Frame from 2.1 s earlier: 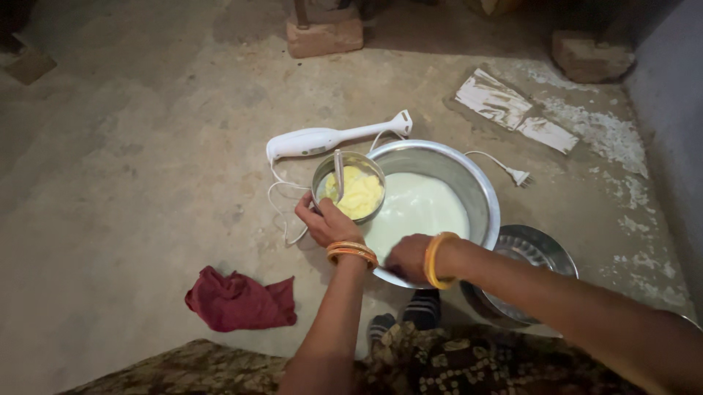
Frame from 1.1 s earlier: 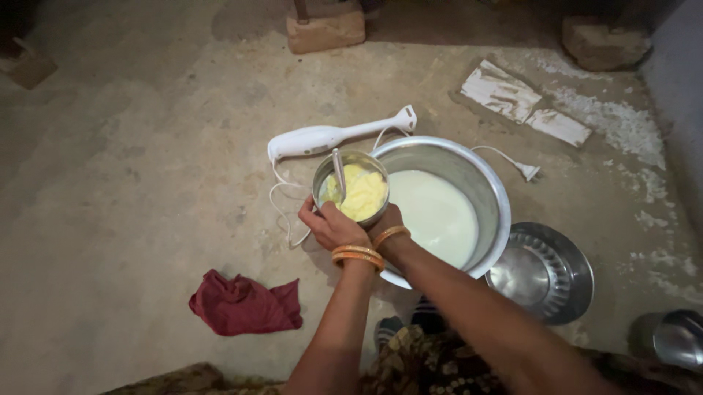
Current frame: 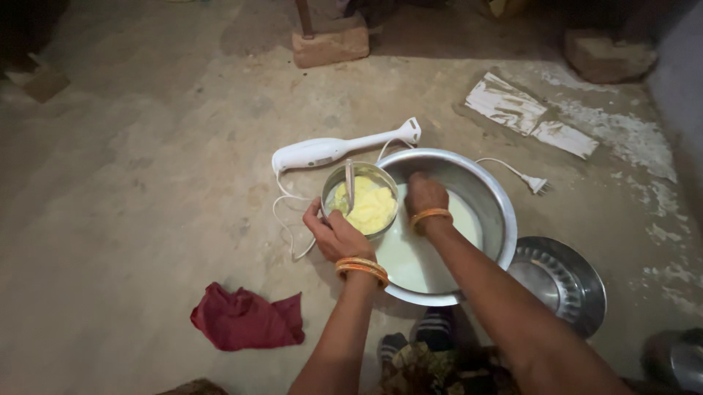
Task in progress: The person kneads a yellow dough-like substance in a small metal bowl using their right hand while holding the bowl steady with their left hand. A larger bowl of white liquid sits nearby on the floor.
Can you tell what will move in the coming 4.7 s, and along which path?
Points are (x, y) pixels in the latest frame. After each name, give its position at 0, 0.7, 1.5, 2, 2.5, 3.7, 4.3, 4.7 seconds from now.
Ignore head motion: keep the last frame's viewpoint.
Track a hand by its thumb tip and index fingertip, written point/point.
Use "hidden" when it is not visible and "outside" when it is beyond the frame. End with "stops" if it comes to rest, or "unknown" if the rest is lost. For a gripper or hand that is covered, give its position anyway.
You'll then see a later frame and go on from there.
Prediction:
right hand: (417, 191)/(417, 191) (394, 229)/(391, 222) (491, 284)/(505, 283) (428, 277)/(418, 268) (384, 268)/(362, 250) (401, 219)/(391, 202) (456, 240)/(467, 227) (433, 256)/(438, 248)

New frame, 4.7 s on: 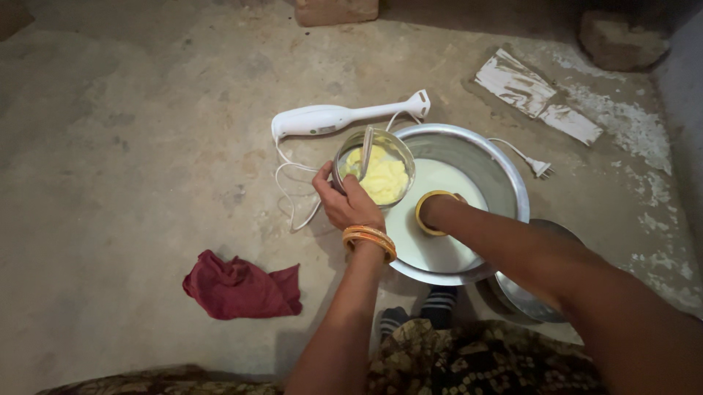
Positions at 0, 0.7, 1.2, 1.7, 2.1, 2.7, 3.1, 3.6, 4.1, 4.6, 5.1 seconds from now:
right hand: (434, 232)/(438, 225) (394, 230)/(383, 223) (396, 178)/(386, 187) (452, 178)/(424, 190) (462, 179)/(430, 179) (451, 205)/(439, 174) (449, 197)/(442, 173) (457, 184)/(440, 168) (465, 180)/(461, 158) (461, 187)/(469, 185) (466, 183)/(459, 182)

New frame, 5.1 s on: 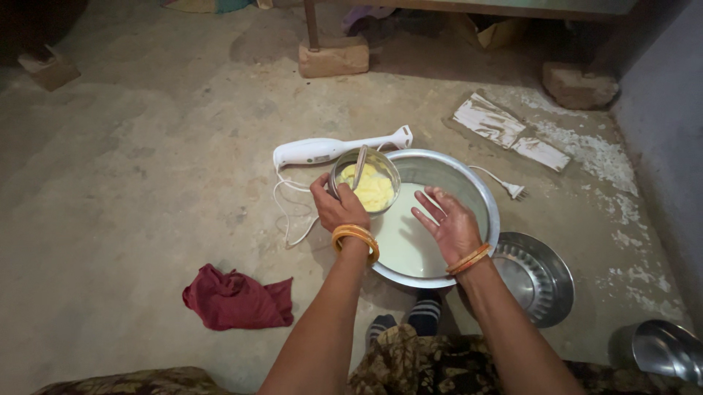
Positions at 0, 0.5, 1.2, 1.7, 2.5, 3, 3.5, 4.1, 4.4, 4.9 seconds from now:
right hand: (440, 195)/(434, 194) (448, 195)/(437, 202) (446, 183)/(414, 170) (426, 205)/(412, 194) (454, 205)/(451, 190) (442, 207)/(447, 194) (395, 189)/(405, 191) (405, 195)/(414, 182) (410, 169)/(412, 167) (403, 199)/(410, 191)

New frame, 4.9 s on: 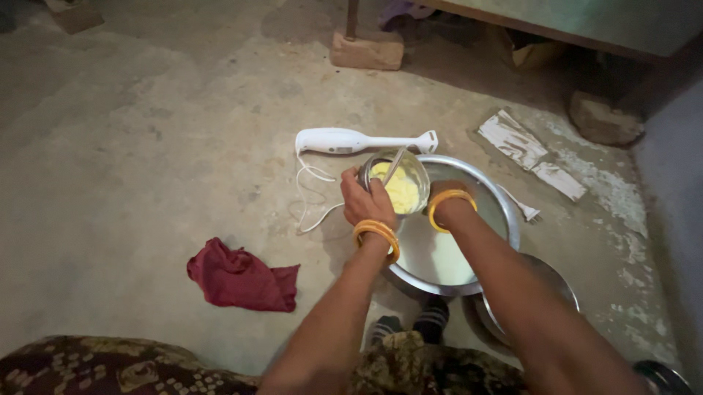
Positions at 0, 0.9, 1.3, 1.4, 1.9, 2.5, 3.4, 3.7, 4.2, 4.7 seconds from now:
right hand: (428, 207)/(436, 201) (454, 179)/(445, 170) (458, 177)/(423, 166) (457, 184)/(426, 171) (441, 226)/(423, 203) (463, 240)/(429, 204) (457, 224)/(439, 206) (434, 227)/(428, 182) (479, 234)/(469, 212) (413, 244)/(413, 223)

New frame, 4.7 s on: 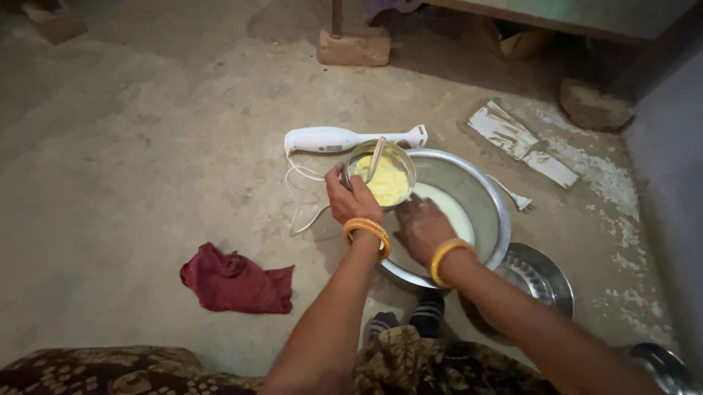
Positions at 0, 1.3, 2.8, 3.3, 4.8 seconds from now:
right hand: (402, 233)/(401, 212) (384, 246)/(384, 228) (409, 249)/(421, 247) (385, 235)/(391, 244) (458, 209)/(430, 215)

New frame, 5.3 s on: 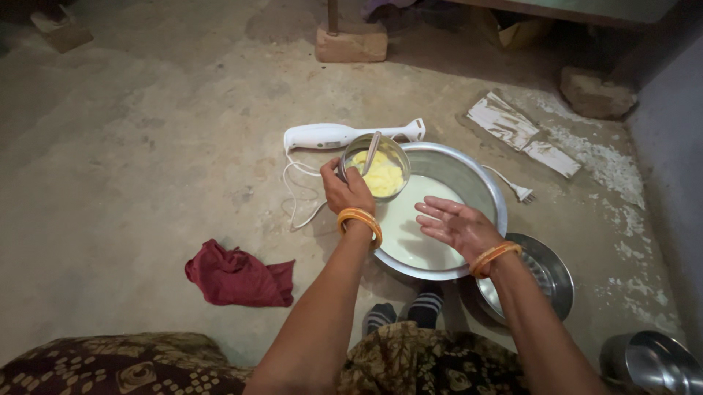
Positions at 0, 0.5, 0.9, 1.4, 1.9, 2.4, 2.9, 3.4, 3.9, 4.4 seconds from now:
right hand: (442, 218)/(427, 201) (434, 215)/(438, 190) (445, 204)/(435, 192) (439, 207)/(435, 190) (455, 198)/(446, 197) (463, 196)/(448, 205) (414, 201)/(411, 176) (405, 225)/(403, 193) (411, 229)/(410, 205) (410, 231)/(410, 210)

